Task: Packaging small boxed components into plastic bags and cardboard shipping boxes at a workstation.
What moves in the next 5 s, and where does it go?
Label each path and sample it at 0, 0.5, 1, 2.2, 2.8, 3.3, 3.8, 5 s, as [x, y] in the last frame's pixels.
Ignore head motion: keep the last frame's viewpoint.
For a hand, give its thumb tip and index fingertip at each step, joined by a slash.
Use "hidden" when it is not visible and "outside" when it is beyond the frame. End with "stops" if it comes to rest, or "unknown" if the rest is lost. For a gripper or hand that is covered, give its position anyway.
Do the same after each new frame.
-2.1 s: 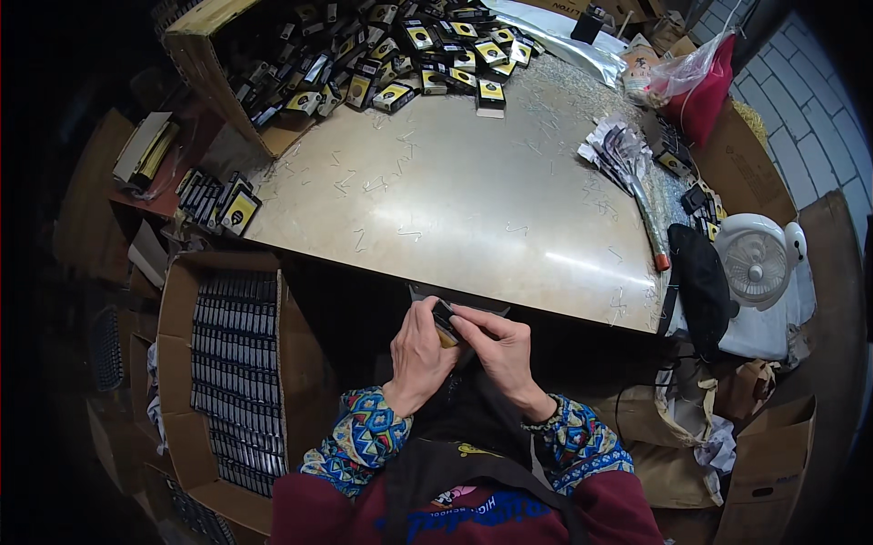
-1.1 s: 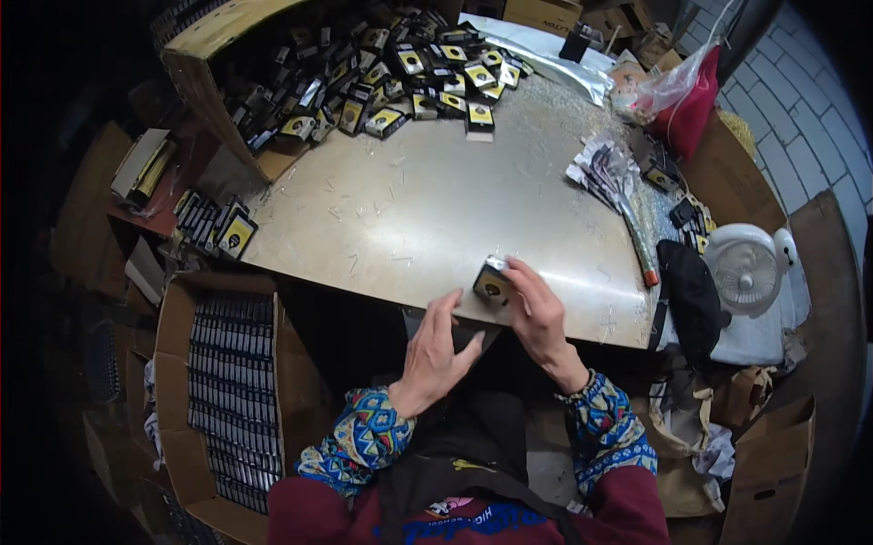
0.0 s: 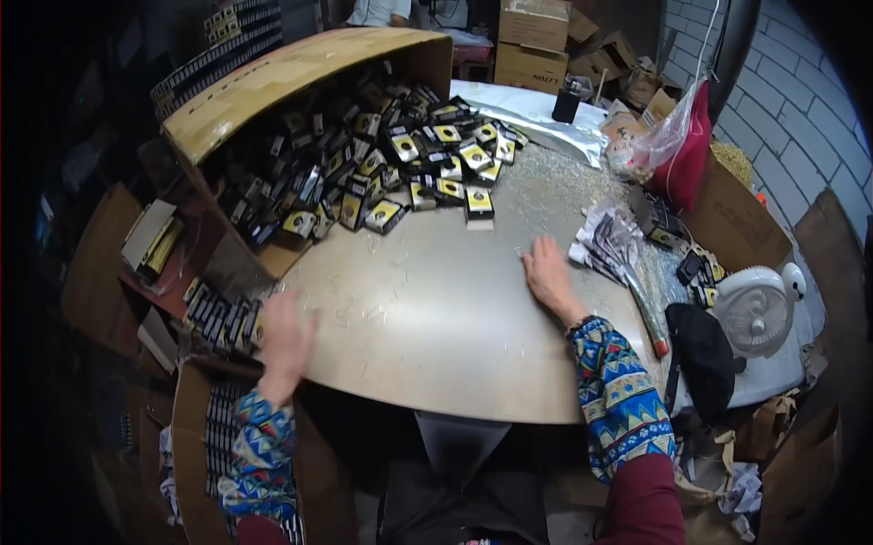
small black and yellow box: [385, 215] [390, 216] [390, 259] [447, 490] [441, 481] [423, 486] [464, 446] [455, 444]
left hand: [315, 314]/[297, 289] [394, 233]/[377, 214] [394, 273]/[375, 245] [446, 478]/[445, 468] [454, 492]/[433, 469] [443, 491]/[408, 454] [473, 468]/[436, 424] [466, 454]/[444, 417]
right hand: [517, 257]/[528, 235] [482, 202]/[488, 188] [497, 312]/[499, 285] [453, 434]/[454, 401] [455, 497]/[439, 482] [444, 486]/[441, 473] [489, 427]/[486, 416] [476, 435]/[480, 431]

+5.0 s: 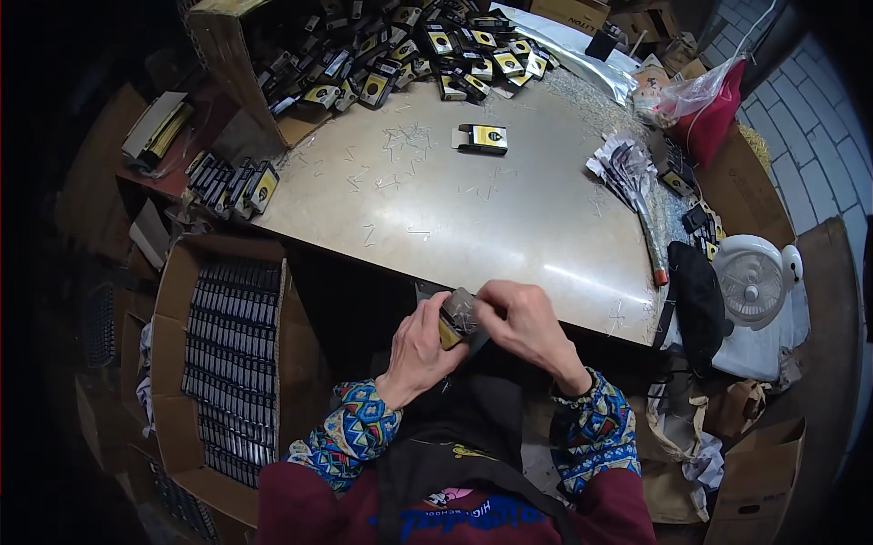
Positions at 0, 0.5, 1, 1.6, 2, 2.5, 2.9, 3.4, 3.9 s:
small black and yellow box: [456, 319] [441, 306] [447, 309] [447, 306] [459, 312] [448, 304] [456, 311] [452, 309] [456, 315]
left hand: [460, 341]/[446, 293] [466, 323]/[435, 279] [472, 328]/[443, 279] [468, 329]/[438, 285] [470, 329]/[450, 284] [466, 325]/[439, 271] [472, 338]/[457, 281] [470, 332]/[442, 279] [467, 334]/[447, 289]
right hand: [478, 314]/[482, 313] [492, 297]/[486, 283] [471, 308]/[467, 301] [476, 309]/[477, 306] [464, 307]/[471, 288] [471, 310]/[480, 286] [468, 316]/[474, 288] [470, 327]/[471, 298] [459, 329]/[462, 303]

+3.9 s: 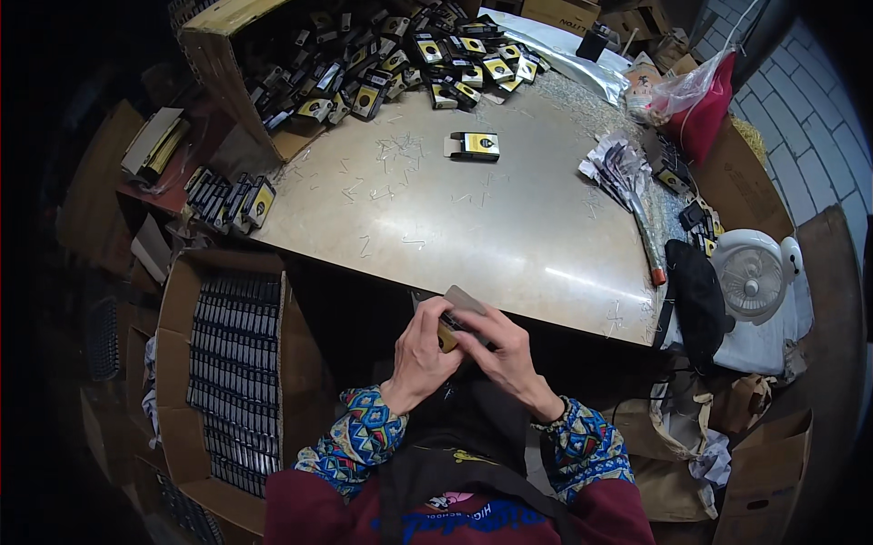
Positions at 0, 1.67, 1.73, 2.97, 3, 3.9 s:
small black and yellow box: [454, 322] [317, 206] [278, 188] stops
small black and yellow box: [477, 146] [477, 146] [477, 146] [411, 195] [410, 198] [402, 315]
loose metal pins: hidden hidden hidden [511, 158] [513, 162] [513, 192]
left hand: [465, 340]/[444, 296] [331, 210]/[328, 195] [290, 194]/[281, 176] [424, 219]/[404, 169] [423, 223]/[402, 172] [393, 292]/[404, 281]
right hand: [457, 336]/[460, 309] [503, 253]/[498, 236] [509, 243]/[505, 228] [497, 189]/[498, 167] [502, 191]/[505, 169] [489, 247]/[489, 220]

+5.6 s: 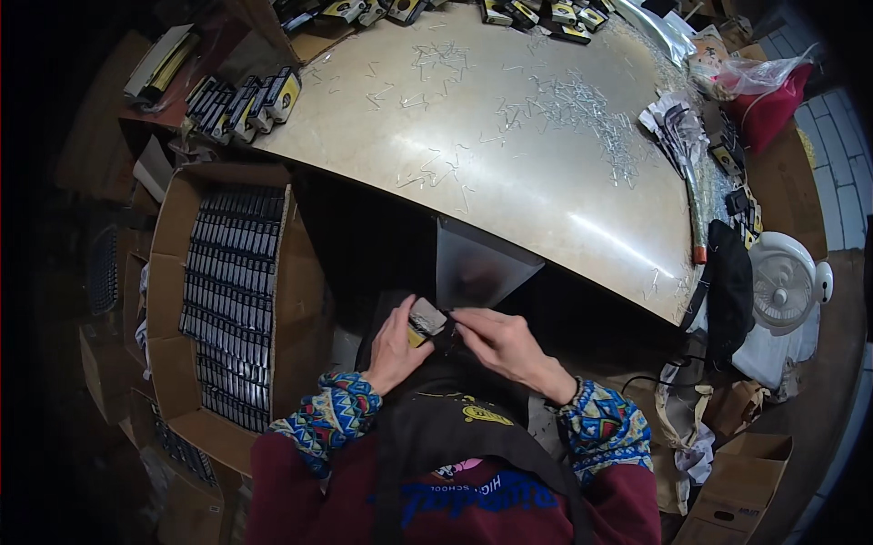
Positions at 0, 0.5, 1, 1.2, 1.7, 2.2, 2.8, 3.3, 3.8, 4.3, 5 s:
small black and yellow box: [426, 324] [446, 297] [449, 290] [451, 290] [446, 258] [382, 161] [330, 81] stops
small black and yellow box: [344, 10] [344, 10] [344, 10] [344, 10] [344, 10] [334, 12] [443, 122] [456, 148] [446, 326] [452, 322] [432, 310]
loose metal pins: [576, 109] [576, 109] [576, 109] [576, 109] [576, 109] [608, 114] [614, 138] [602, 140] [480, 235] [458, 313] hidden
left hand: [431, 341]/[412, 295] [470, 319]/[427, 261] [461, 299]/[441, 260] [462, 301]/[443, 261] [451, 265]/[435, 227] [339, 34]/[347, 8] [397, 119]/[425, 87] [445, 170]/[435, 123] [439, 317]/[437, 307] [464, 339]/[443, 306] [452, 327]/[428, 288]
right hand: [461, 335]/[454, 316] [472, 305]/[483, 280] [465, 294]/[462, 277] [466, 292]/[466, 274] [463, 265]/[461, 246] [506, 133]/[512, 108] [583, 182]/[590, 158] [552, 184]/[565, 156] [473, 202]/[483, 170] [489, 292]/[478, 273] [477, 306]/[467, 291]

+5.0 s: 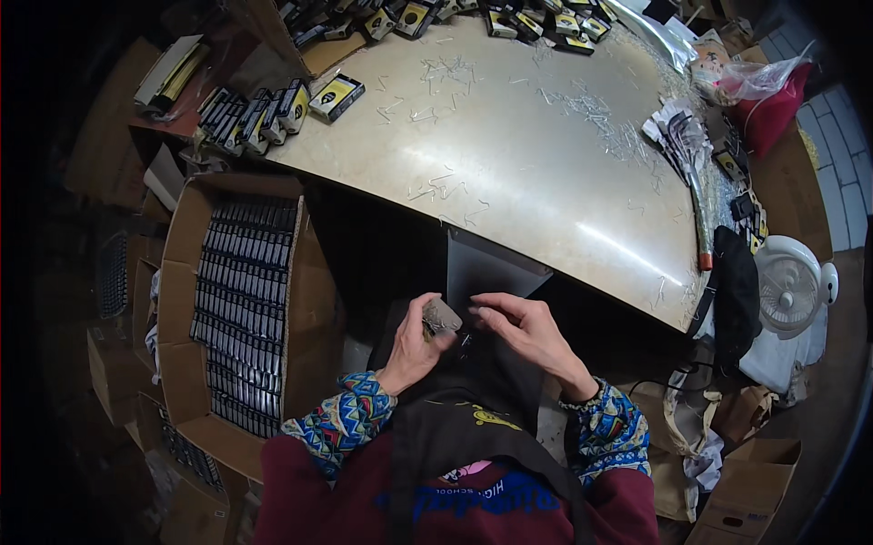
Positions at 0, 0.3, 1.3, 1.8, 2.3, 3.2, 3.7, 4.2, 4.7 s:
small black and yellow box: [439, 320] [482, 293] [496, 275] [466, 262] [464, 260] [293, 95] [300, 100] [306, 106] [306, 106]
small black and yellow box: [379, 23] [379, 23] [379, 23] [379, 23] [379, 23] [379, 23] [363, 25] [437, 117] [460, 117]
left hand: [459, 336]/[435, 298] [482, 321]/[464, 262] [503, 299]/[484, 245] [467, 273]/[449, 240] [473, 270]/[449, 246] [309, 107]/[300, 95] [382, 27]/[370, 25] [421, 149]/[422, 137] [459, 139]/[444, 114]
right hand: [483, 315]/[474, 301] [502, 293]/[502, 281] [507, 287]/[509, 262] [464, 280]/[461, 258] [467, 283]/[469, 259] [346, 133]/[357, 82] [486, 103]/[493, 83] [578, 165]/[582, 143] [587, 178]/[600, 155]

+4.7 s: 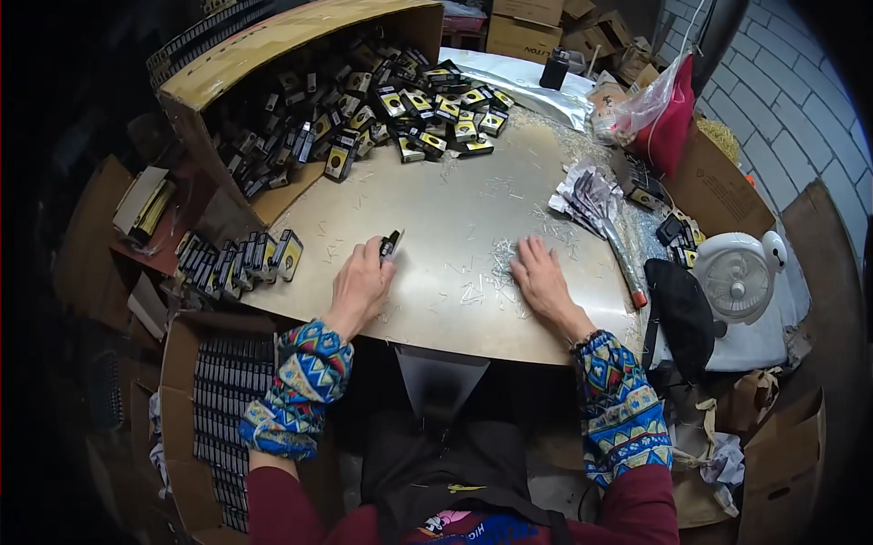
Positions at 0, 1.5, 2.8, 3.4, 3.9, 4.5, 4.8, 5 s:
small black and yellow box: [390, 247] [435, 426] [422, 389] [426, 383] [421, 377] [417, 376] [422, 380] [445, 355]
left hand: [393, 265]/[378, 246] [451, 437]/[431, 415] [437, 401]/[411, 368] [436, 392]/[405, 353] [434, 389]/[406, 353] [436, 386]/[406, 355] [437, 383]/[414, 359] [451, 376]/[415, 332]
right hand: [512, 266]/[520, 242] [455, 389]/[439, 378] [433, 375]/[434, 365] [429, 377]/[427, 359] [427, 387]/[425, 361] [426, 373]/[424, 359] [431, 383]/[426, 373] [481, 339]/[473, 327]

